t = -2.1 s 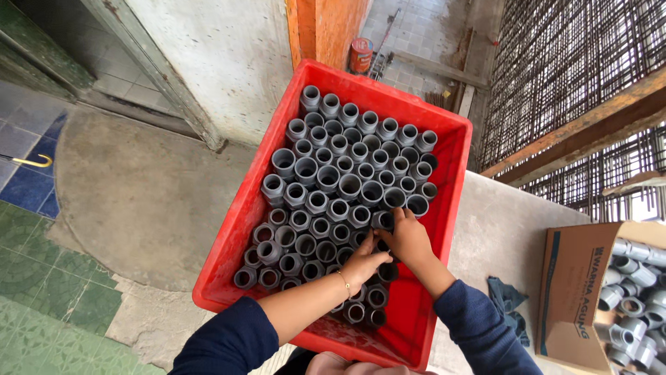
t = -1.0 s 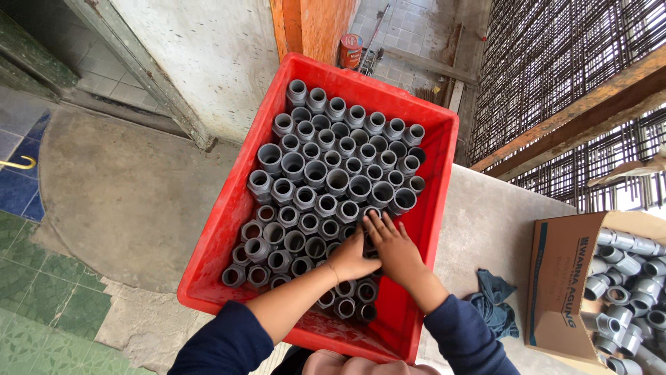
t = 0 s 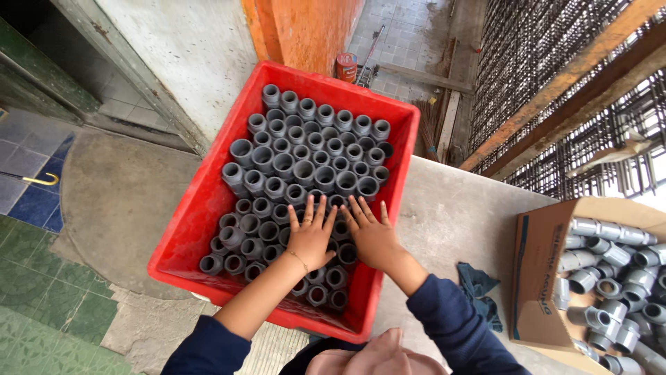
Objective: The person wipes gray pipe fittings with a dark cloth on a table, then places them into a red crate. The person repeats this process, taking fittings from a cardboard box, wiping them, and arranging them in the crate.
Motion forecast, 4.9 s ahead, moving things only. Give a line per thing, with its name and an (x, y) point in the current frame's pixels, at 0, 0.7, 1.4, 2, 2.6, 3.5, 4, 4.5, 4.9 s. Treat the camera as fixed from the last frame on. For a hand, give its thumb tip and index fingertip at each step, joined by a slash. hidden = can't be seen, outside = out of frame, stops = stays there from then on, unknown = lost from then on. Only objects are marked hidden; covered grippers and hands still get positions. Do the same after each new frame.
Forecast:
gray pipe fitting: hidden (497, 304) (497, 304) (519, 310) (394, 289) (393, 295) stops
left hand: (332, 257)/(334, 208) (574, 339)/(590, 293) (581, 319)/(616, 303) (605, 325)/(633, 297) (462, 316)/(471, 271) (427, 319)/(430, 279) stops
right hand: (363, 240)/(343, 208) (595, 330)/(591, 295) (600, 347)/(617, 305) (617, 339)/(636, 299) (487, 321)/(479, 274) (431, 317)/(429, 299) (429, 320)/(434, 298) (448, 308)/(444, 292) (449, 308)/(444, 291)

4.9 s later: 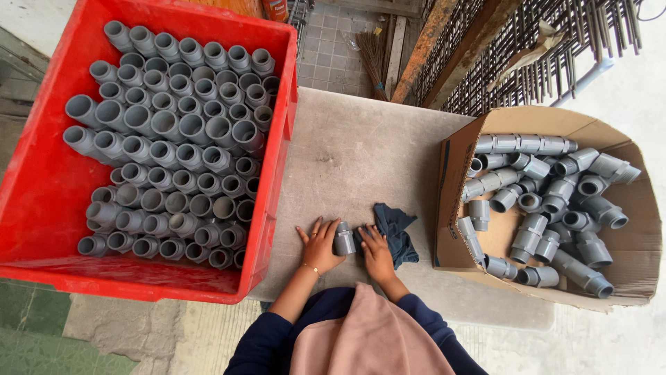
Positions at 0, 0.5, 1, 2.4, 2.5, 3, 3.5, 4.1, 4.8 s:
left hand: (342, 258)/(340, 219) (345, 257)/(342, 219) (342, 256)/(341, 216) (338, 259)/(333, 222) (337, 258)/(331, 222) (334, 258)/(325, 221) (343, 255)/(339, 217) stops
right hand: (362, 242)/(357, 227) (360, 235)/(356, 219) (342, 251)/(336, 238) (359, 239)/(356, 230) (344, 248)/(340, 240) (352, 246)/(350, 237) (359, 232)/(356, 220) (354, 241)/(350, 231) (343, 247)/(338, 240)

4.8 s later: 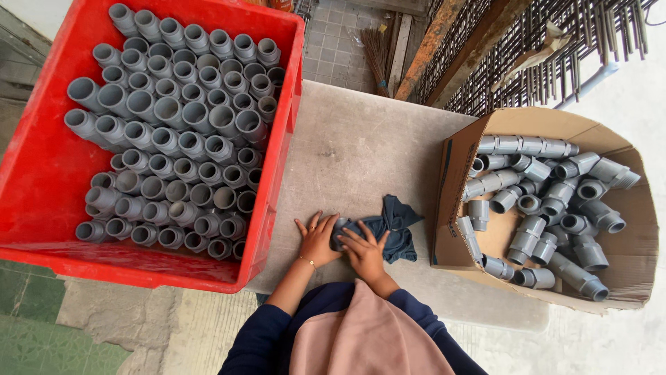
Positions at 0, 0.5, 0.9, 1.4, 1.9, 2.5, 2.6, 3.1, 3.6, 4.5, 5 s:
right hand: (343, 244)/(337, 237) (356, 242)/(353, 231) (359, 233)/(357, 224) (353, 236)/(352, 227) (338, 247)/(334, 238) (354, 241)/(351, 230) (341, 246)/(336, 237) (353, 243)/(348, 234) (357, 239)/(353, 231) (346, 248)/(340, 242) (360, 240)/(355, 232)

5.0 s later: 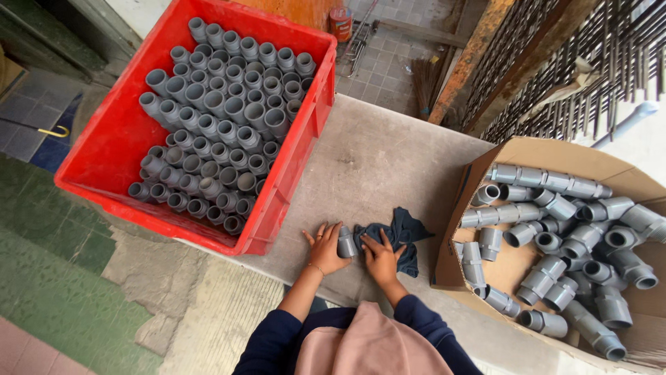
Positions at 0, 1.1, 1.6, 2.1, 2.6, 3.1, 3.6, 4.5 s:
gray pipe fitting: (347, 243) (346, 238) (272, 179) (253, 138) (255, 140) stops
dark blue cloth: (401, 239) (398, 238) (387, 234) stops
left hand: (350, 261)/(342, 223) (343, 258)/(350, 217) (256, 215)/(261, 168) (222, 169)/(242, 132) (228, 172)/(242, 136) (236, 178)/(247, 137) (231, 173)/(252, 143) (387, 121)/(392, 115)
right hand: (362, 245)/(359, 236) (370, 235)/(374, 220) (266, 199)/(275, 160) (252, 146)/(255, 128) (261, 156)/(260, 132) (264, 146)/(264, 134) (266, 141)/(266, 136) (362, 145)/(370, 134)

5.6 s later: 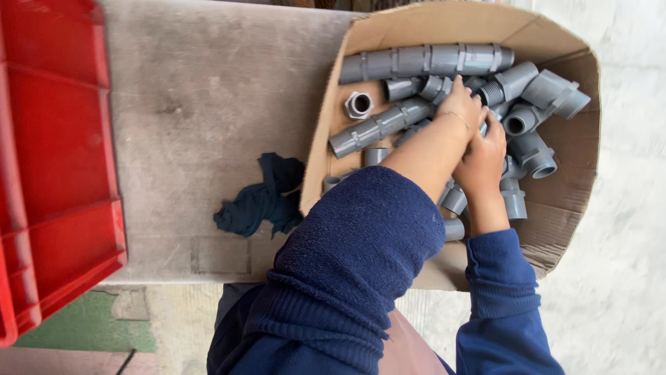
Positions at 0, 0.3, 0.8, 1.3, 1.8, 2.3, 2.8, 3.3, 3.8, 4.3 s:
gray pipe fitting: hidden (471, 122) (446, 128) (422, 133) (388, 151) (361, 204) (201, 207) (196, 206) (194, 202) (204, 204)
dark blue cloth: (262, 198) (262, 198) (262, 198) (262, 198) (262, 198) (262, 198) (262, 198) (263, 202) (238, 210) (241, 214)
left hand: (476, 117)/(488, 112) (453, 127)/(459, 124) (420, 132)/(456, 111) (403, 152)/(431, 110) (380, 174)/(388, 134) (346, 226)/(365, 167) (205, 223)/(196, 169) (199, 228)/(191, 186) (200, 227)/(193, 186) (210, 228)/(203, 188)
right hand: (452, 135)/(470, 113) (454, 142)/(459, 118) (434, 127)/(461, 113) (412, 156)/(439, 111) (384, 177)/(397, 128) (350, 232)/(367, 182) (198, 240)/(176, 190) (220, 232)/(213, 205) (187, 222)/(178, 202) (191, 217)/(178, 195)

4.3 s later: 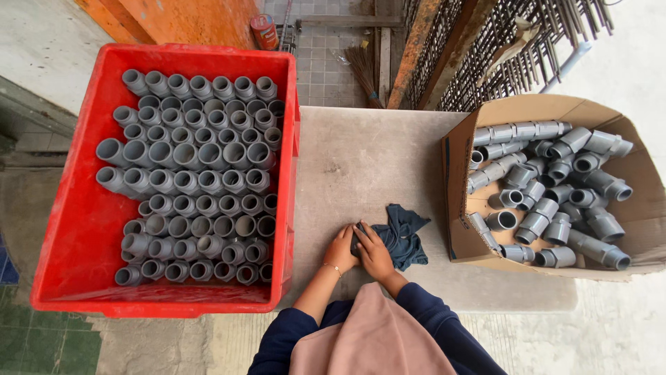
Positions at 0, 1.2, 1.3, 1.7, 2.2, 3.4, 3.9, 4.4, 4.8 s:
dark blue cloth: (401, 236) (409, 236) (409, 235) (409, 234) (415, 235) (414, 235) (416, 235) (407, 233) (399, 231)
right hand: (358, 242)/(352, 224) (359, 253)/(352, 239) (371, 247)/(361, 235) (369, 248)/(361, 236) (379, 239)/(371, 228) (373, 244)/(367, 233) (372, 246)/(366, 233) (379, 232)/(376, 217) (365, 244)/(362, 226)

